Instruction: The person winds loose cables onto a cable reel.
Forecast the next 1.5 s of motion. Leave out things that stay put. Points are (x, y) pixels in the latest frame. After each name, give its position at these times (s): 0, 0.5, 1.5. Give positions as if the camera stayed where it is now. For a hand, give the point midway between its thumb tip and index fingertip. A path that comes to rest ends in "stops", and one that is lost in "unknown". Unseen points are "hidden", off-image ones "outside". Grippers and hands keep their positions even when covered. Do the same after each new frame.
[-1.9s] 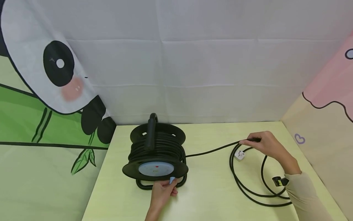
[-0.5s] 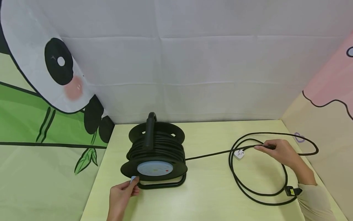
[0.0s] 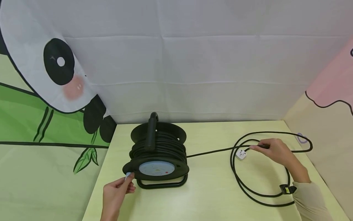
left hand: (130, 175) (131, 168) (145, 165)
right hand: (251, 150) (253, 149) (243, 155)

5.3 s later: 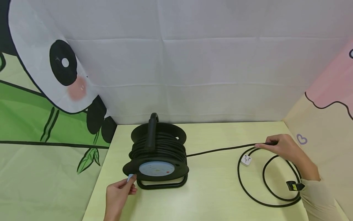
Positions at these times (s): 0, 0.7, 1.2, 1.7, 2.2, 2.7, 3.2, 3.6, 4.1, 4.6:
left hand: (132, 177) (128, 171) (132, 167) (140, 165) (150, 166) (165, 164) (178, 165) (183, 167) (188, 174) (182, 179)
right hand: (257, 148) (253, 152) (245, 154) (236, 156) (228, 158) (221, 153) (220, 149) (221, 146) (227, 145) (235, 146)

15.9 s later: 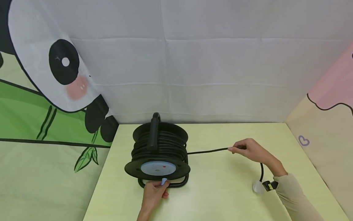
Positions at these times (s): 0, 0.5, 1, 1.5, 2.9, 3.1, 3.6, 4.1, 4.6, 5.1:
black power cable with white plug: (234, 149) (229, 154) (223, 157) (221, 161) (213, 166) (212, 167) (208, 169) (204, 171) (198, 169) (193, 166)
left hand: (164, 182) (149, 181) (135, 177) (130, 173) (137, 166) (141, 164) (149, 164) (160, 166) (171, 168) (180, 169)
right hand: (226, 152) (224, 157) (225, 161) (227, 166) (217, 166) (216, 165) (210, 166) (203, 167) (196, 164) (193, 164)

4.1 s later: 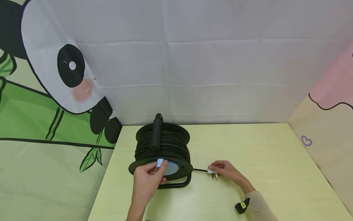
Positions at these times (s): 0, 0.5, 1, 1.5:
black power cable with white plug: (206, 171) (200, 169) (195, 166) (193, 167)
left hand: (163, 165) (173, 167) (182, 168) (185, 170)
right hand: (205, 167) (198, 164) (196, 164) (193, 164)

